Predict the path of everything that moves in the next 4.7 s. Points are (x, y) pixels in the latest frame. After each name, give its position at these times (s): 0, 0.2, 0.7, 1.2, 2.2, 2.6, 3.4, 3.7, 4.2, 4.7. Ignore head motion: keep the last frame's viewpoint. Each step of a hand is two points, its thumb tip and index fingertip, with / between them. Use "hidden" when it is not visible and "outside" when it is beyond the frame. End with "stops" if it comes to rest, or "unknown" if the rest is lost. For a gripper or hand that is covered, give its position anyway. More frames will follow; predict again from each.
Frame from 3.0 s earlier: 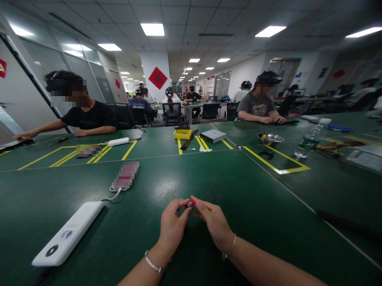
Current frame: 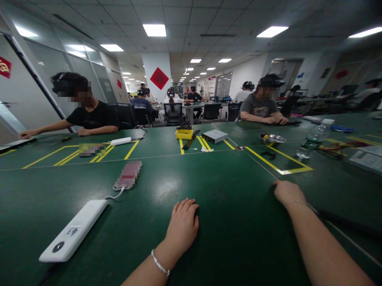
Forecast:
small dark red USB drive with metal plug: hidden hidden hidden (263, 178) (194, 204) (194, 201) (195, 200) (197, 204) (193, 203) (193, 203)
small orange cap: hidden hidden hidden hidden hidden hidden (204, 199) (200, 201) (196, 201) (196, 200)
left hand: (194, 217)/(200, 207) (193, 217)/(200, 208) (194, 217)/(200, 208) (195, 216)/(201, 208) (192, 204)/(195, 208) (192, 203)/(193, 201) (194, 205)/(193, 200) (197, 208)/(197, 204) (193, 206)/(194, 205) (191, 206)/(192, 205)
right hand: (279, 189)/(272, 185) (274, 185)/(273, 186) (274, 182)/(269, 181) (263, 178)/(261, 176) (272, 183)/(276, 181) (260, 184)/(256, 182) (204, 201)/(205, 198) (201, 202)/(200, 199) (198, 203)/(194, 197) (198, 203)/(194, 197)

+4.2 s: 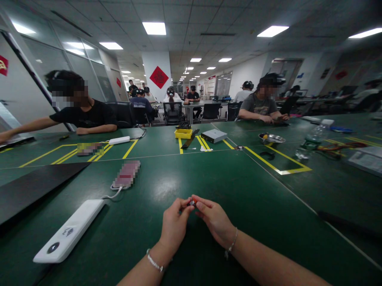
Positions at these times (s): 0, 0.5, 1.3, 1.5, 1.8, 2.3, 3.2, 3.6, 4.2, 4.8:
small dark red USB drive with metal plug: (192, 203) (191, 203) (196, 201) (235, 177) (271, 184) hidden hidden hidden (200, 200) (198, 210)
small orange cap: (194, 202) (194, 200) hidden hidden hidden hidden hidden hidden (276, 188) (276, 188)
left hand: (191, 206)/(192, 205) (189, 206)/(190, 205) (195, 212)/(195, 205) (192, 208)/(192, 202) (191, 208)/(192, 203) (192, 210)/(192, 202) (192, 214)/(193, 199) (192, 215)/(193, 200) (195, 209)/(197, 201) (196, 216)/(196, 220)
right hand: (196, 204)/(192, 197) (196, 204)/(192, 197) (198, 197)/(196, 195) (236, 177)/(234, 176) (274, 182)/(272, 183) (271, 175)/(269, 175) (275, 189)/(265, 179) (273, 186)/(268, 183) (204, 203)/(201, 201) (204, 214)/(198, 213)

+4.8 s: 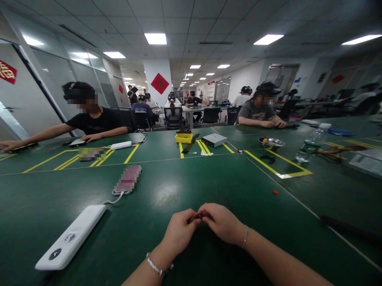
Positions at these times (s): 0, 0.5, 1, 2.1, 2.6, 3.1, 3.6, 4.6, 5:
small dark red USB drive with metal plug: (199, 215) (195, 209) (194, 210) (196, 211) (197, 208) (194, 207) (193, 208) (265, 184) (268, 186)
small orange cap: (276, 192) hidden hidden (203, 207) (202, 205) (199, 204) (198, 204) hidden hidden
left hand: (198, 221)/(198, 225) (194, 213)/(194, 218) (193, 209)/(195, 214) (194, 212)/(194, 217) (194, 212)/(197, 212) (192, 212)/(195, 210) (191, 212)/(194, 212) (189, 212)/(187, 200) (189, 212)/(186, 201)
right hand: (205, 219)/(199, 218) (256, 185)/(259, 181) (257, 187)/(256, 187) (203, 204)/(204, 203) (203, 202)/(200, 202) (202, 202)/(196, 202) (200, 205)/(194, 203) (265, 182)/(263, 183) (277, 182)/(275, 181)

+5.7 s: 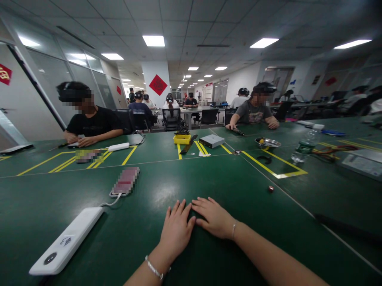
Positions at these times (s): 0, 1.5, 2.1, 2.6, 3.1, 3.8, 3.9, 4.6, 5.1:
small dark red USB drive with metal plug: (270, 189) (202, 206) (187, 207) (190, 207) (190, 208) (193, 210) (193, 209) (203, 198) (276, 189)
small orange cap: (272, 188) (272, 188) hidden hidden (205, 201) (196, 209) (195, 208) (205, 196) hidden
left hand: (192, 218)/(191, 205) (193, 215)/(195, 205) (185, 203)/(190, 204) (189, 207)/(190, 203) (192, 210)/(191, 206) (192, 214)/(193, 211) (191, 213)/(193, 211) (191, 213)/(190, 206) (185, 208)/(184, 203)
right hand: (197, 219)/(190, 205) (207, 209)/(204, 207) (257, 186)/(256, 181) (238, 189)/(234, 188) (204, 199)/(200, 198) (195, 207)/(194, 207) (196, 205)/(192, 207) (207, 193)/(205, 192) (278, 186)/(277, 189)

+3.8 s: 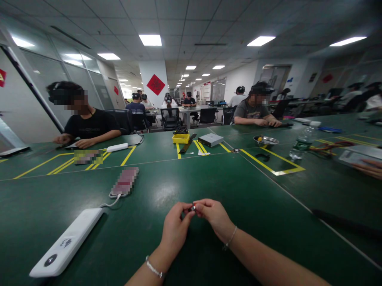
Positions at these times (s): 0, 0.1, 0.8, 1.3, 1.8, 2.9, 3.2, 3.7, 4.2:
small dark red USB drive with metal plug: (193, 208) (192, 207) (202, 197) (274, 186) (275, 187) hidden hidden (206, 200) (197, 213)
small orange cap: (196, 207) (195, 206) (204, 194) hidden hidden hidden hidden (274, 188) (274, 188)
left hand: (191, 213)/(193, 209) (191, 211)/(192, 209) (191, 212)/(190, 204) (185, 207)/(184, 202) (188, 210)/(188, 202) (190, 218)/(191, 199) (190, 218)/(192, 200) (195, 221)/(195, 205) (195, 216)/(198, 215)
right hand: (195, 205)/(194, 206) (196, 203)/(192, 205) (207, 191)/(205, 191) (277, 183)/(275, 185) unknown

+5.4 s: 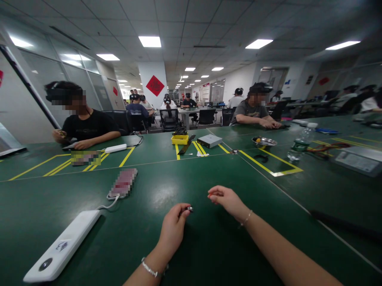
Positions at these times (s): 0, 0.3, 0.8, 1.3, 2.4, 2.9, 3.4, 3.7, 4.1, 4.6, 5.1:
small dark red USB drive with metal plug: (190, 209) (188, 208) (189, 208) (191, 209) (190, 210) (264, 182) (268, 185) (271, 188) (271, 188) (269, 184) (267, 181)
small orange cap: (209, 195) (195, 208) (197, 206) (194, 206) (193, 206) (230, 197) (259, 190) (273, 186) (273, 186) hidden hidden
left hand: (187, 210)/(191, 208) (187, 210)/(189, 206) (188, 211)/(190, 206) (190, 213)/(192, 209) (190, 214)/(191, 210) (186, 211)/(183, 202) (187, 215)/(185, 204) (192, 221)/(189, 201) (194, 223)/(193, 207) stops
right hand: (211, 197)/(210, 194) (195, 208)/(197, 207) (199, 205)/(196, 203) (195, 208)/(191, 203) (192, 210)/(189, 205) (266, 180)/(265, 180) (267, 180)/(269, 176) (203, 206)/(198, 192) (243, 186)/(238, 176) (271, 186)/(266, 183) (268, 182)/(267, 181)

